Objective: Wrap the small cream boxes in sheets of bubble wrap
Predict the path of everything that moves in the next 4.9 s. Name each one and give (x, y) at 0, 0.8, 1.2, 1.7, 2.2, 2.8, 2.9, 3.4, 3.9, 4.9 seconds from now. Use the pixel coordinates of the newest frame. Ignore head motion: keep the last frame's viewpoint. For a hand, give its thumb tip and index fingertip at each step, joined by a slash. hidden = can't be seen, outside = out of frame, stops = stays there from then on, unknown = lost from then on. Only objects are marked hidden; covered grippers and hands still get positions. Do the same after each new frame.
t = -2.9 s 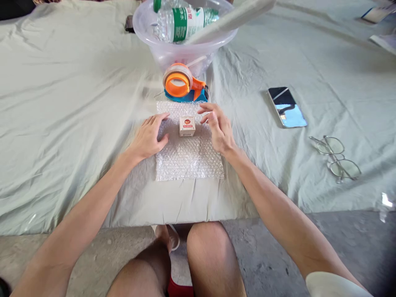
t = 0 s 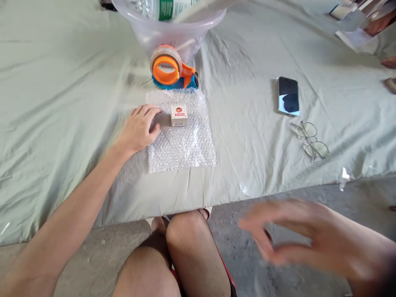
sheet of bubble wrap: (180, 132) (180, 132) (180, 132) (181, 133) (185, 128) (188, 129) (188, 129) (183, 129) (182, 129) (182, 136)
left hand: (156, 125)/(163, 114) (149, 116)/(150, 100) (150, 114)/(147, 97) (157, 120)/(147, 98) (171, 117)/(165, 94) (176, 109)/(176, 101) (177, 110)/(177, 101) (179, 111)/(168, 103) unknown

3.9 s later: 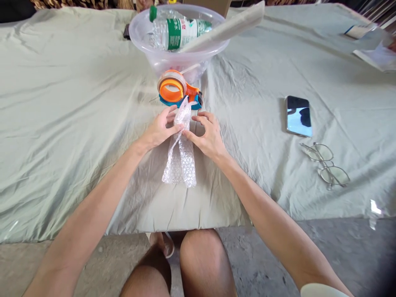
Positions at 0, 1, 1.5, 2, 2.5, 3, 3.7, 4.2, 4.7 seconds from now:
sheet of bubble wrap: (181, 144) (179, 152) (180, 153) (181, 153) (175, 151) (182, 146) (185, 131) (181, 133) (177, 135)
right hand: (178, 131)/(188, 121) (181, 128)/(180, 120) (181, 129)/(182, 120) (199, 135)/(184, 128) (191, 138)/(182, 128) (182, 135)/(185, 135) (181, 140)/(187, 141) (177, 142)/(190, 144) (177, 141)/(190, 145)

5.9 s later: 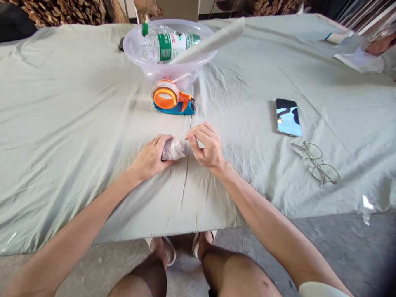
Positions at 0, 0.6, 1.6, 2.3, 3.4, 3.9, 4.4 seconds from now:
sheet of bubble wrap: (174, 149) (178, 147) (178, 150) (178, 154) stops
piece of clear tape: hidden hidden (194, 130) (181, 143) stops
left hand: (172, 157)/(173, 140) (170, 155)/(181, 141) (180, 157)/(178, 146) (176, 156)/(179, 150) (179, 157)/(176, 149) (178, 156)/(180, 152) (179, 158)/(180, 158)
right hand: (187, 136)/(185, 143) (177, 144)/(180, 142) (197, 123)/(198, 112) (177, 140)/(180, 125) (174, 145)/(173, 125) (172, 145)/(172, 127) (176, 137)/(178, 124)

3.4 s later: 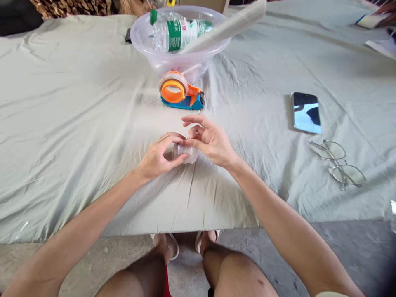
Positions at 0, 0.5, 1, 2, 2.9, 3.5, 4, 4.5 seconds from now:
left hand: (187, 154)/(185, 146) (186, 154)/(188, 149) (187, 156)/(188, 155) (187, 156)/(187, 160) (187, 157)/(187, 155) (188, 156)/(193, 149) (191, 165)/(191, 140) (192, 166)/(188, 132)
right hand: (183, 142)/(182, 120) (181, 141)/(180, 123) (186, 133)/(187, 119) (184, 139)/(185, 136) (192, 124)/(186, 133) (194, 122)/(188, 133) stops

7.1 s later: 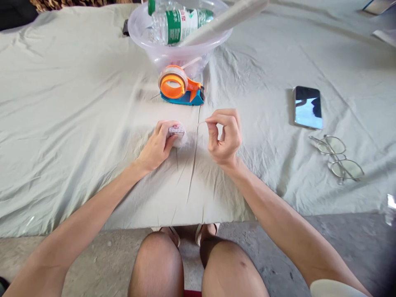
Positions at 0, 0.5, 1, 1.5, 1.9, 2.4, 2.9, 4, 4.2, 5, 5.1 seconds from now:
small white cream box with red logo: (176, 134) (176, 136) (175, 135) (176, 135) (176, 135) hidden hidden (173, 125) (172, 129) (177, 130) (178, 130)
piece of clear tape: (202, 123) (236, 95) (235, 215) (240, 219) (240, 227) stops
left hand: (175, 135)/(179, 126) (175, 137)/(179, 126) (175, 140)/(176, 124) (176, 140)/(177, 125) (175, 138)/(178, 125) (175, 137)/(173, 118) (172, 137)/(177, 128) (156, 115)/(155, 115) (149, 118)/(145, 103) (161, 138)/(167, 125) (159, 131)/(163, 127)
right hand: (209, 122)/(200, 124) (225, 94)/(236, 89) (236, 230)/(224, 208) (240, 215)/(220, 195) (223, 206)/(209, 157) (180, 136)/(172, 118) (183, 139)/(176, 130) (187, 139)/(169, 135) (190, 136)/(171, 128) (183, 137)/(176, 119) (187, 135)/(178, 122)

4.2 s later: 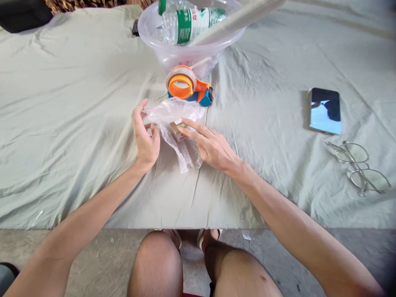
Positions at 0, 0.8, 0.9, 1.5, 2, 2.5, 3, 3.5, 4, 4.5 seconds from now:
small white cream box with red logo: (178, 130) (183, 131) (184, 131) (209, 123) (227, 131) (234, 118) stops
sheet of bubble wrap: (178, 132) (185, 138) (185, 139) (188, 139) (188, 137) (181, 145) (185, 151) stops
left hand: (156, 119)/(152, 104) (166, 139)/(173, 126) (165, 132)/(169, 128) (178, 149)/(178, 123) (173, 147)/(176, 121) (174, 157)/(172, 120) (178, 145)/(174, 126) (183, 151)/(176, 120) (182, 152)/(182, 125) (183, 152)/(179, 123)
right hand: (196, 138)/(177, 130) (189, 139)/(183, 121) (194, 136)/(184, 123) (213, 120)/(206, 112) (215, 123)/(206, 119) (195, 132)/(198, 120) (192, 137)/(198, 125) (189, 144)/(183, 128) (191, 144)/(184, 126) (189, 149)/(186, 122)

